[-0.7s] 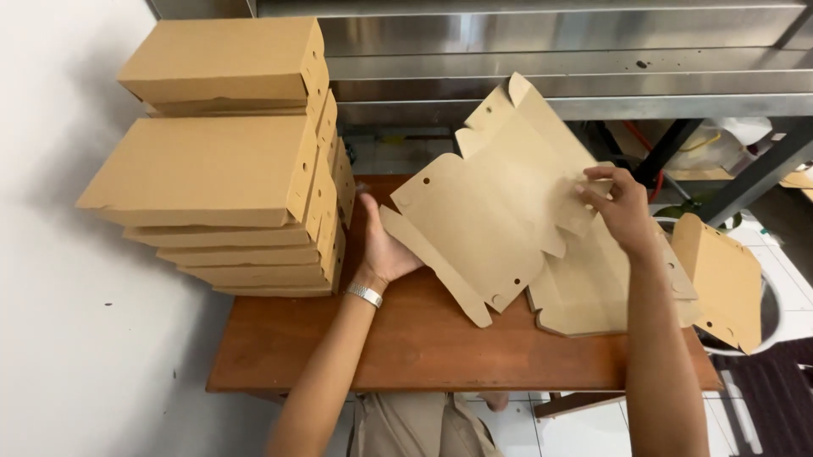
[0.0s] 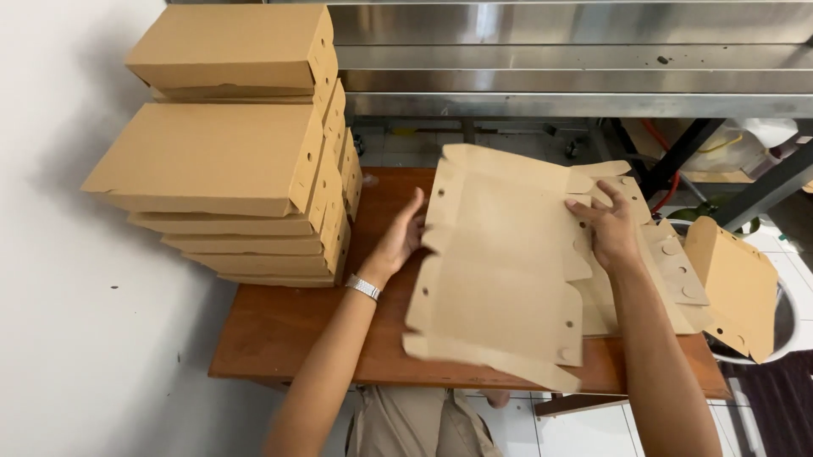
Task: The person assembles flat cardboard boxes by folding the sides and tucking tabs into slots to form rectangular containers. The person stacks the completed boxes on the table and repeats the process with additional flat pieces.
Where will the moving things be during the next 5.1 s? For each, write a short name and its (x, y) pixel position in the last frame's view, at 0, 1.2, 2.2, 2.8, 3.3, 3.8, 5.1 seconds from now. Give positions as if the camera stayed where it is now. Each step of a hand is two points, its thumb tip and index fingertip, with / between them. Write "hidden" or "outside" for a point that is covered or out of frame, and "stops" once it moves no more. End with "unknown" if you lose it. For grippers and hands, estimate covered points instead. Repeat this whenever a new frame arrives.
die-cut brown cardboard box blank: (503, 260) (496, 281) (498, 267) (484, 269) (487, 268) (485, 268) (470, 262)
left hand: (419, 188)/(437, 197) (433, 198)/(431, 198) (554, 202)/(543, 190) (540, 216)/(530, 206) (532, 207)/(525, 200) stops
right hand: (568, 203)/(603, 184) (542, 199)/(552, 193) (539, 201)/(545, 188) (543, 205)/(541, 201) (544, 203)/(544, 200) (546, 200)/(542, 204) (530, 214)/(528, 213)

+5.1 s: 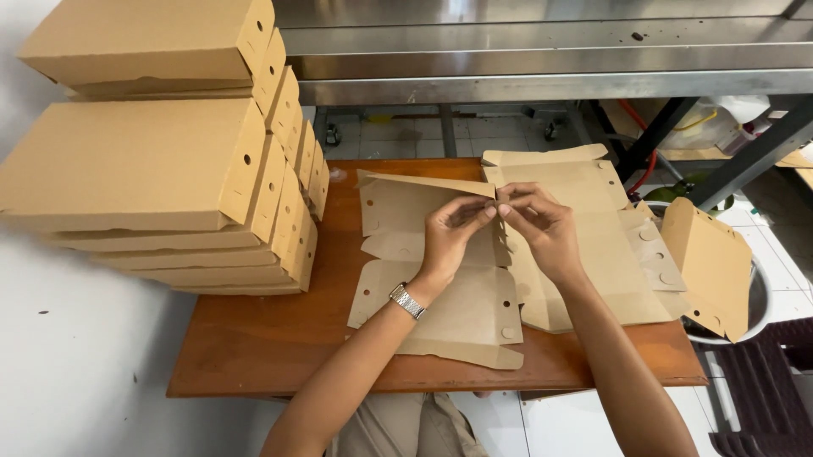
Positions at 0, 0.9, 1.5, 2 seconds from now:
die-cut brown cardboard box blank: (438, 264) (432, 282) (475, 267) (457, 222)
left hand: (499, 207)/(490, 195) (506, 225)/(492, 205) (466, 196)/(477, 171) (505, 148)/(533, 125)
right hand: (499, 211)/(497, 210) (504, 216)/(499, 192) (685, 196)/(607, 193) (560, 226)/(557, 192)

